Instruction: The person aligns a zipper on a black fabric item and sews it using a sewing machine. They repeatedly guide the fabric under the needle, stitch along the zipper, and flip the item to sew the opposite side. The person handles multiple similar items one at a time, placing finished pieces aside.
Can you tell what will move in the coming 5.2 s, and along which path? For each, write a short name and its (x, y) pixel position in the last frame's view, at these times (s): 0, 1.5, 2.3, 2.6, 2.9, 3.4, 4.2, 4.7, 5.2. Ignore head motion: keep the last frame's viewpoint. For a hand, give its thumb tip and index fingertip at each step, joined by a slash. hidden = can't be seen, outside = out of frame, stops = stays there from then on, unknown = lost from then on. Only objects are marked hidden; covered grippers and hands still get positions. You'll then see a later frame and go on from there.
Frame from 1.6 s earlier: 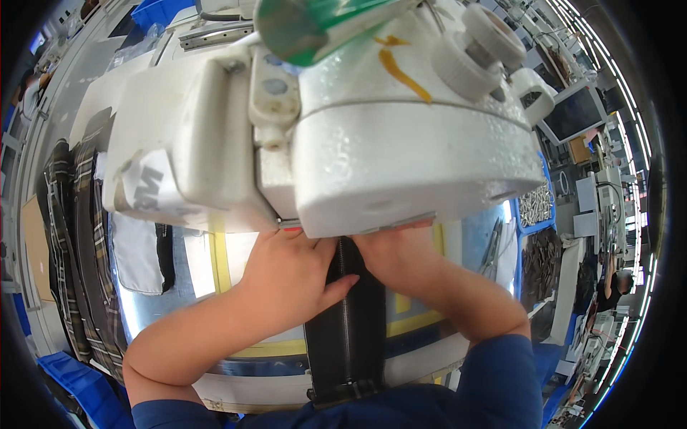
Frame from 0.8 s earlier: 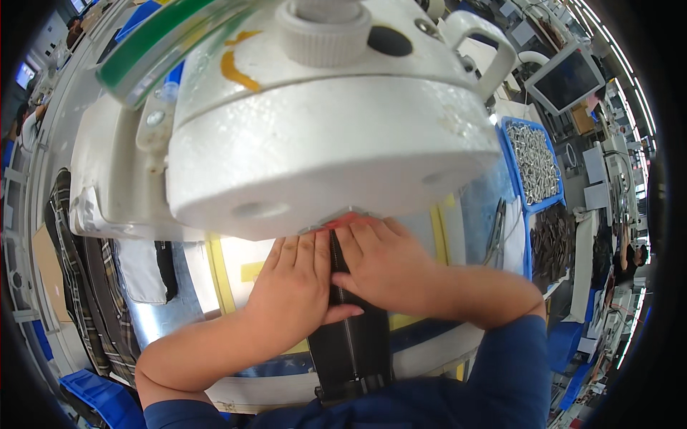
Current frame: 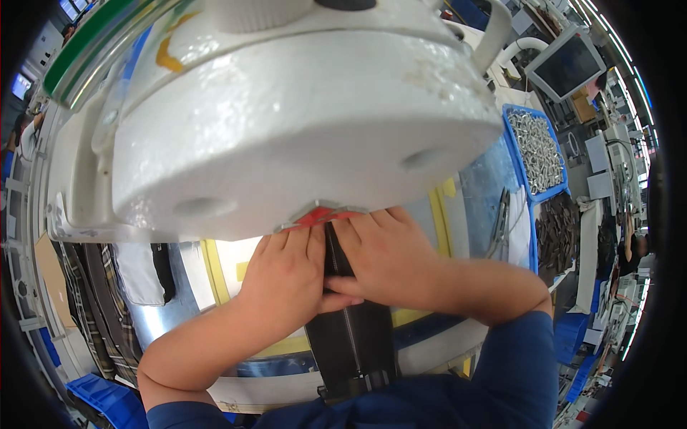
black fabric panel with zipper: (351, 327) (347, 321) (362, 351) (362, 351) (362, 351) (362, 351) (362, 351) (362, 351) (362, 320)
small grey-lined fabric piece: (144, 272) (146, 255) (339, 290) (344, 297) (345, 301) (342, 304) (338, 301) (334, 287) (329, 256)
left hand: (350, 305)/(314, 220) (174, 274)/(164, 286) (297, 260)/(302, 250) (304, 269)/(310, 262) (316, 272)/(315, 256) (313, 269)/(315, 259) (312, 264)/(313, 258) (299, 242)/(291, 236) (274, 217)/(275, 198)
right hand: (333, 284)/(340, 215) (321, 279)/(328, 223) (354, 253)/(351, 238) (358, 264)/(350, 257) (351, 267)/(342, 258) (342, 267)/(340, 256) (339, 259)/(340, 253) (336, 236)/(340, 229) (331, 197)/(348, 196)

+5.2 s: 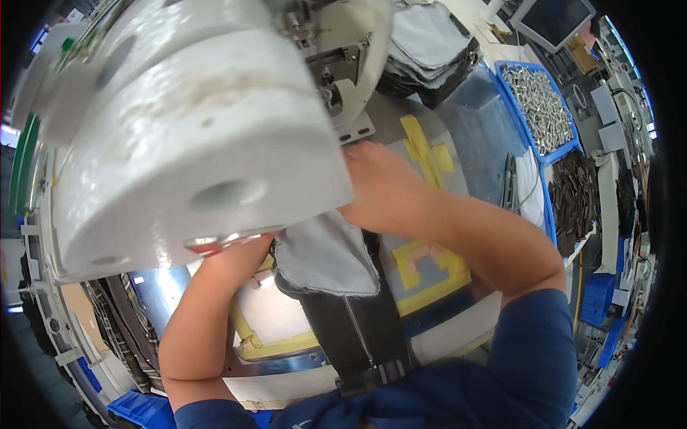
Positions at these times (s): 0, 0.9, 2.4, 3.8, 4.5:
black fabric panel with zipper: (352, 320) (360, 313) (369, 303) (329, 326) (324, 327)
small grey-lined fabric piece: (325, 252) (319, 248) (328, 238) (351, 251) (345, 249)
left hand: (270, 219)/(269, 200) (273, 212)/(268, 196) (271, 207)/(271, 192) (344, 303)/(332, 243) (330, 305)/(316, 247)
right hand: (320, 192)/(339, 188) (326, 189)/(331, 183) (329, 185)/(347, 182) (335, 180)/(319, 161) (340, 196)/(326, 175)

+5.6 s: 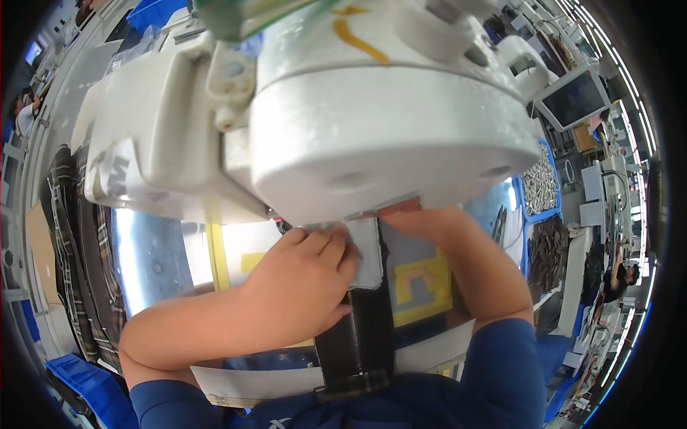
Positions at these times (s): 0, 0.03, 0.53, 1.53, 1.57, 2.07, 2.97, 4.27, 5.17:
black fabric panel with zipper: (357, 322) (358, 321) (360, 314) (276, 341) (275, 326) (451, 400) (385, 311) (403, 364) (404, 340)
left hand: (339, 306)/(349, 252) (341, 306)/(352, 253) (342, 299)/(358, 256) (57, 276)/(48, 279) (78, 282)/(62, 277) (408, 422)/(426, 405) (450, 360)/(480, 290) (389, 333)/(402, 314) (365, 355)/(397, 363)
right hand: (368, 192)/(356, 175) (372, 192)/(358, 175) (368, 194)/(371, 193) (380, 353)/(382, 339) (382, 357)/(383, 344) (491, 396)/(456, 381) (368, 387)/(342, 363) (438, 368)/(433, 324) (395, 356)/(386, 296)

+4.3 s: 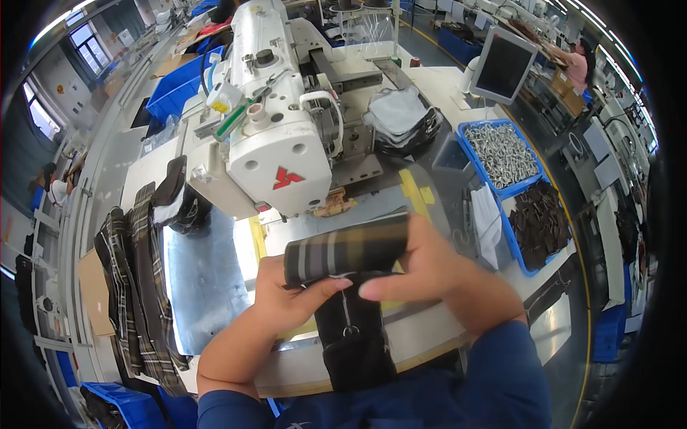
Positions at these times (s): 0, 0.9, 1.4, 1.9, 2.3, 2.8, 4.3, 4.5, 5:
black fabric panel with zipper: (348, 295) (354, 284) (356, 287) (349, 286) (342, 279) (333, 297) (331, 294) (333, 294) (342, 315)
left hand: (344, 283)/(347, 263) (332, 303)/(348, 299) (333, 314)/(348, 311) (334, 321)/(344, 325) (328, 311)/(332, 315) (328, 328)/(337, 335) (315, 327)/(319, 323) (321, 321)/(326, 320) (327, 322)/(332, 317)
right hand: (360, 284)/(344, 249) (346, 294)/(329, 249) (350, 302)/(332, 268) (340, 302)/(317, 273) (355, 286)/(341, 247) (367, 293)/(359, 282) (362, 332)/(357, 320) (359, 332)/(356, 322) (357, 326)/(352, 316)

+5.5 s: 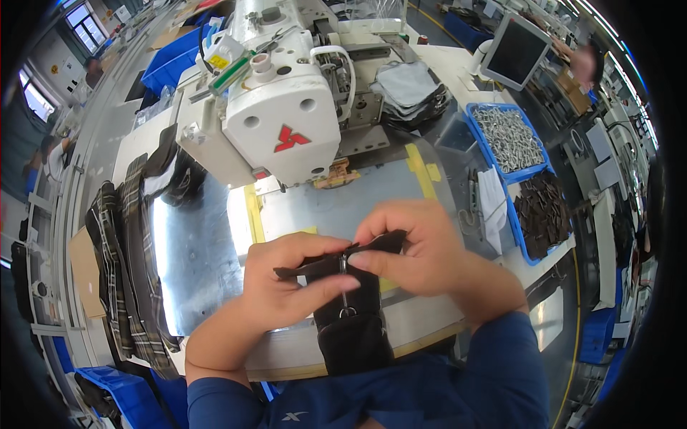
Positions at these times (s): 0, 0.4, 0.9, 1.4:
black fabric panel with zipper: (348, 295) (347, 297) (348, 303) (348, 275)
left hand: (345, 285)/(343, 242) (344, 274)/(340, 259) (354, 268)/(358, 256) (340, 209)/(338, 204)
right hand: (354, 261)/(357, 244) (360, 270)/(359, 255) (364, 268)/(363, 260) (350, 203)/(347, 201)

